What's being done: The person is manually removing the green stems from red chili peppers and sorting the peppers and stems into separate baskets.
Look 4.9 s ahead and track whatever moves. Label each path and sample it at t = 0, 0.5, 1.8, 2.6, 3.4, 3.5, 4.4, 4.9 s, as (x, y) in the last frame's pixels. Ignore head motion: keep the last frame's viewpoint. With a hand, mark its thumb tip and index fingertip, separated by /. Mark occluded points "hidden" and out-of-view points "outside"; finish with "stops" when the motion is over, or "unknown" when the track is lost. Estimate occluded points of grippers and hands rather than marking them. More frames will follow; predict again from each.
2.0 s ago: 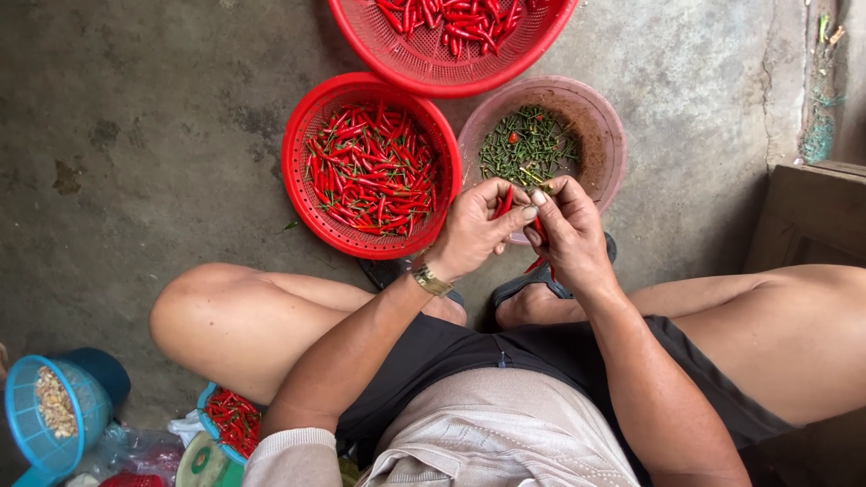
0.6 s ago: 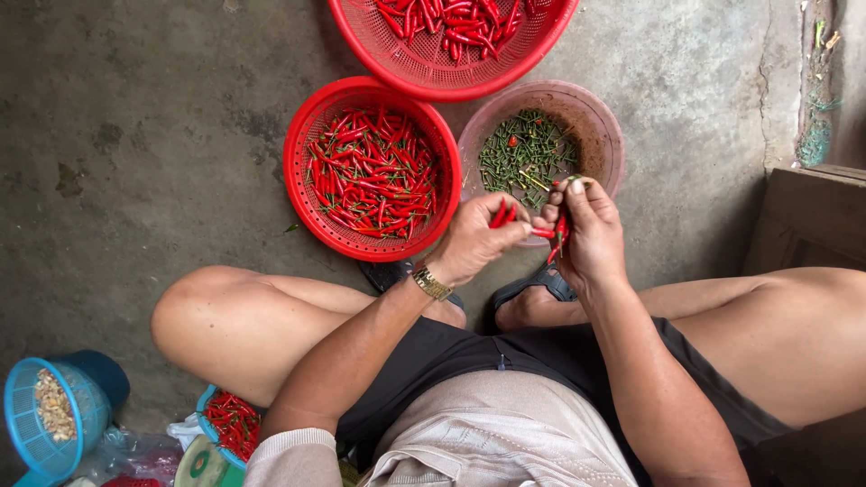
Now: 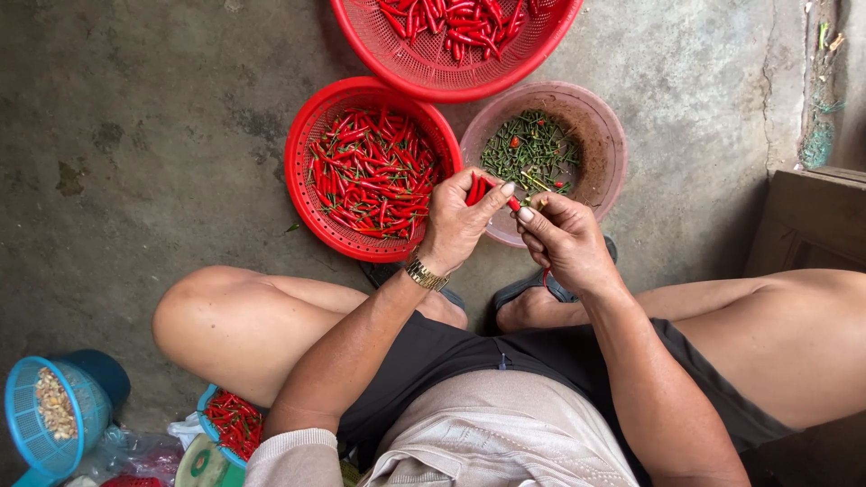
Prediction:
handful of red chili peppers: (511, 204) (551, 251) (509, 218) (521, 194) (474, 202) (466, 210) (521, 207) (529, 198)
left hand: (508, 186)/(500, 190) (460, 67)/(460, 61) (499, 197)/(499, 203) (499, 195)/(498, 181) (478, 173)/(476, 184) (480, 180)/(478, 184) (509, 190)/(514, 196) (516, 181)/(522, 180)
right hand: (526, 210)/(529, 218) (561, 187)/(555, 189) (530, 205)/(527, 204) (545, 197)/(547, 190) (551, 195)/(538, 192) (588, 178)/(540, 168) (530, 207)/(525, 202) (547, 193)/(544, 202)

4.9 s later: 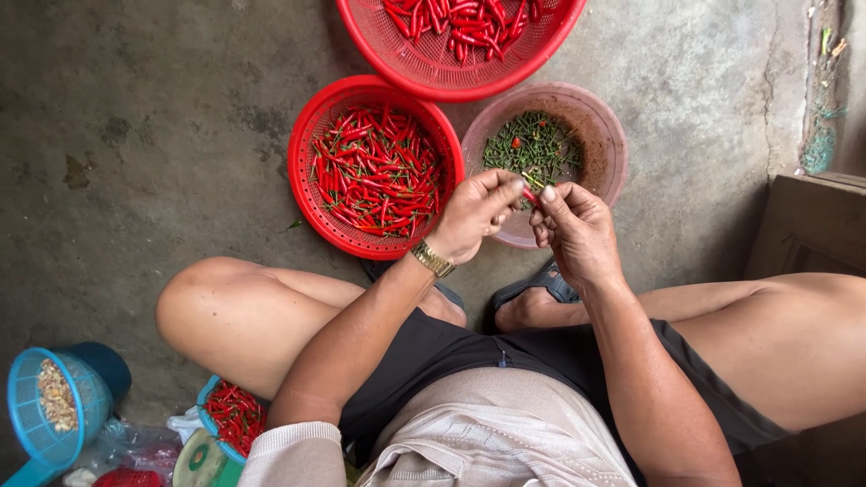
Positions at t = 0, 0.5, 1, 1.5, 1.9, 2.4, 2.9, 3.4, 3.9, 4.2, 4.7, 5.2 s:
handful of red chili peppers: hidden hidden hidden hidden (389, 183) (401, 192) (497, 224) (525, 224) (535, 223) (523, 222) (510, 238) (513, 241)
left hand: (517, 179)/(523, 178) (338, 119)/(293, 59) (281, 112)/(238, 75) (276, 119)/(237, 81) (287, 118)/(250, 84) (307, 124)/(273, 91) (458, 227)/(460, 212) (503, 215)/(502, 205) (493, 193)/(488, 194) (491, 188)/(491, 189) (502, 201)/(489, 208) (484, 182)/(480, 199)
right hand: (547, 191)/(544, 200) (496, 220)/(494, 207) (368, 191)/(370, 152) (372, 177)/(384, 150) (376, 189)/(369, 178) (391, 170)/(385, 176) (517, 199)/(507, 200) (525, 217)/(521, 218) (540, 207)/(534, 210) (526, 212)/(523, 216) (513, 223)/(507, 233) (515, 219)/(507, 226)

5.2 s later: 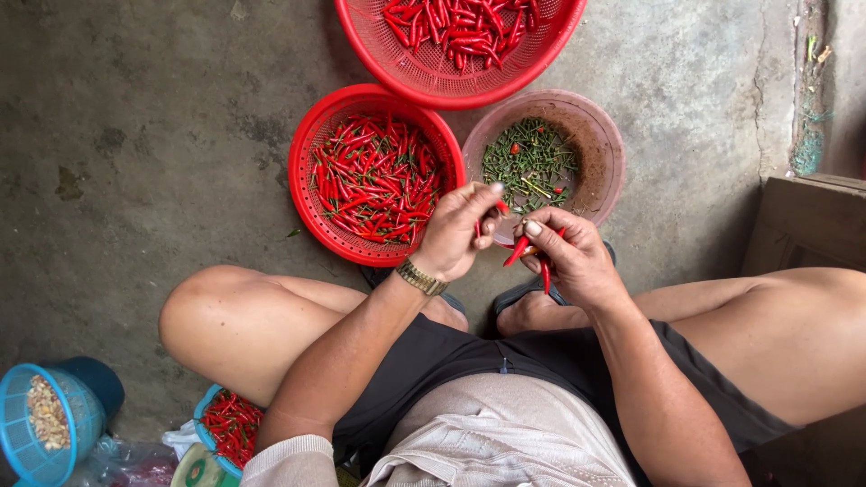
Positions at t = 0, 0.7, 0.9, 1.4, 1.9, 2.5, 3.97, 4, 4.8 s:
handful of red chili peppers: (528, 245) (525, 230) (525, 230) (549, 234) (535, 241) (526, 230) (528, 231) (528, 231) (525, 222)
left hand: (497, 186)/(493, 202) (504, 194)/(494, 201) (505, 194)/(495, 204) (489, 74)/(459, 35) (521, 221)/(521, 217) (493, 197)/(494, 199) (511, 204)/(505, 203) (511, 204)/(505, 203) (496, 185)/(485, 186)
right hand: (530, 223)/(521, 230) (524, 221)/(519, 219) (522, 224)/(516, 227) (559, 199)/(552, 202) (539, 206)/(530, 212) (524, 215)/(519, 224) (525, 220)/(516, 220) (526, 220)/(517, 221) (520, 219)/(518, 228)

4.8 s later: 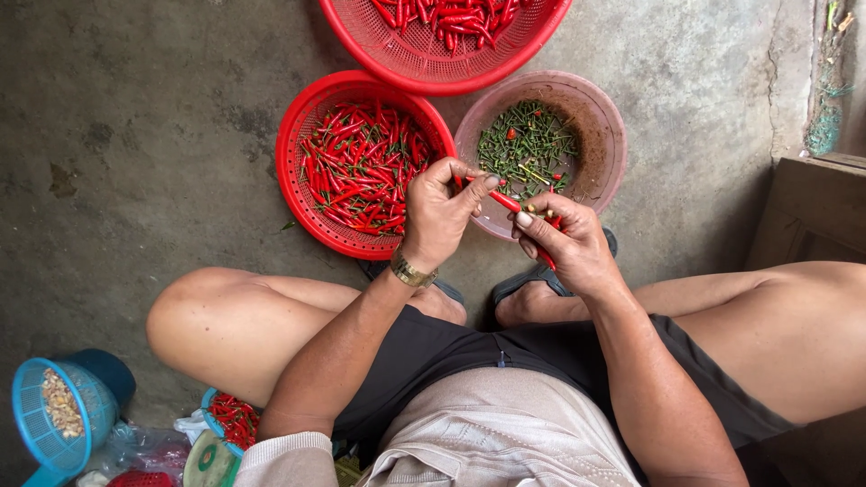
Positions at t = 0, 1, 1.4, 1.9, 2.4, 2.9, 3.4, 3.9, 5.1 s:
handful of red chili peppers: (524, 216) (522, 221) (522, 225) (529, 217) (540, 219) (530, 224) (506, 203) (512, 212) (552, 218)
left hand: (493, 179)/(483, 179) (522, 230)/(520, 200) (512, 227)/(508, 204) (502, 204)/(500, 187) (486, 186)/(492, 189) (525, 213)/(520, 204) (502, 195)/(491, 201) (511, 204)/(517, 216) (491, 84)/(465, 50)
right hand: (519, 214)/(516, 223) (524, 203)/(515, 200) (523, 201)/(514, 192) (511, 215)/(514, 220) (575, 176)/(521, 175) (567, 186)/(510, 173) (522, 211)/(510, 216) (501, 248)/(497, 266) (580, 180)/(557, 183)

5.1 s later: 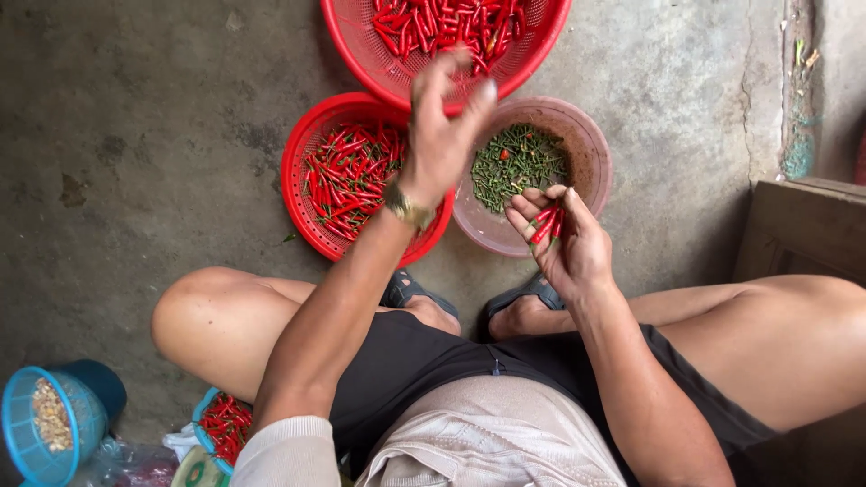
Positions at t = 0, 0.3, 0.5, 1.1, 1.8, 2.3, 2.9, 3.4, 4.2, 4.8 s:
handful of red chili peppers: (547, 223) (538, 216) (524, 228) (538, 223) (522, 221) (507, 199) (513, 201) (518, 202) (496, 188) hidden
left hand: (487, 94)/(463, 63) (527, 235)/(531, 211) (508, 224)/(519, 209) (497, 195)/(500, 191) (533, 234)/(520, 230) (512, 207)/(510, 205) (498, 179)/(496, 192) (502, 183)/(501, 192) (501, 170)/(505, 174) (529, 462)/(548, 440)
right hand: (573, 187)/(551, 189) (565, 191)/(540, 187) (530, 203)/(524, 193) (538, 200)/(536, 197) (586, 186)/(512, 174) (531, 209)/(518, 177) (523, 210)/(522, 211) (531, 212)/(531, 216) (523, 210)/(516, 211) (492, 225)/(498, 204)

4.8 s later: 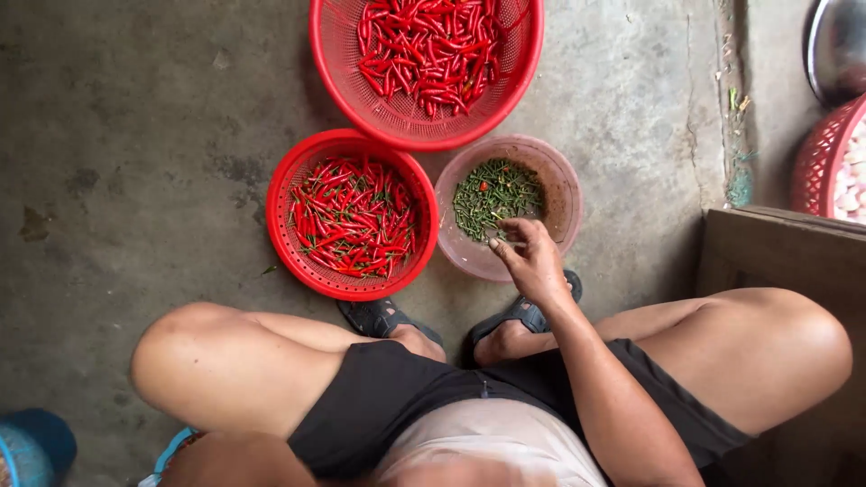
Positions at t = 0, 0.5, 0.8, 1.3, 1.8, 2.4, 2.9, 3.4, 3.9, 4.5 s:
handful of red chili peppers: hidden hidden hidden hidden hidden (403, 211) (510, 261) (525, 268) (521, 251) (524, 250)
left hand: (548, 456)/(565, 434) (326, 214)/(318, 199) (195, 181)/(182, 179) (207, 185)/(190, 181) (228, 180)/(211, 176) (284, 181)/(270, 178) (449, 248)/(451, 230) (491, 251)/(489, 248) (493, 236)/(488, 235) (498, 242)/(493, 242)
right hand: (497, 244)/(502, 225) (441, 261)/(429, 244) (347, 237)/(341, 215) (353, 205)/(345, 183) (371, 212)/(370, 198) (399, 217)/(398, 215) (515, 248)/(505, 240) (529, 262)/(522, 247) (519, 255)/(518, 245) (521, 251)/(522, 252)

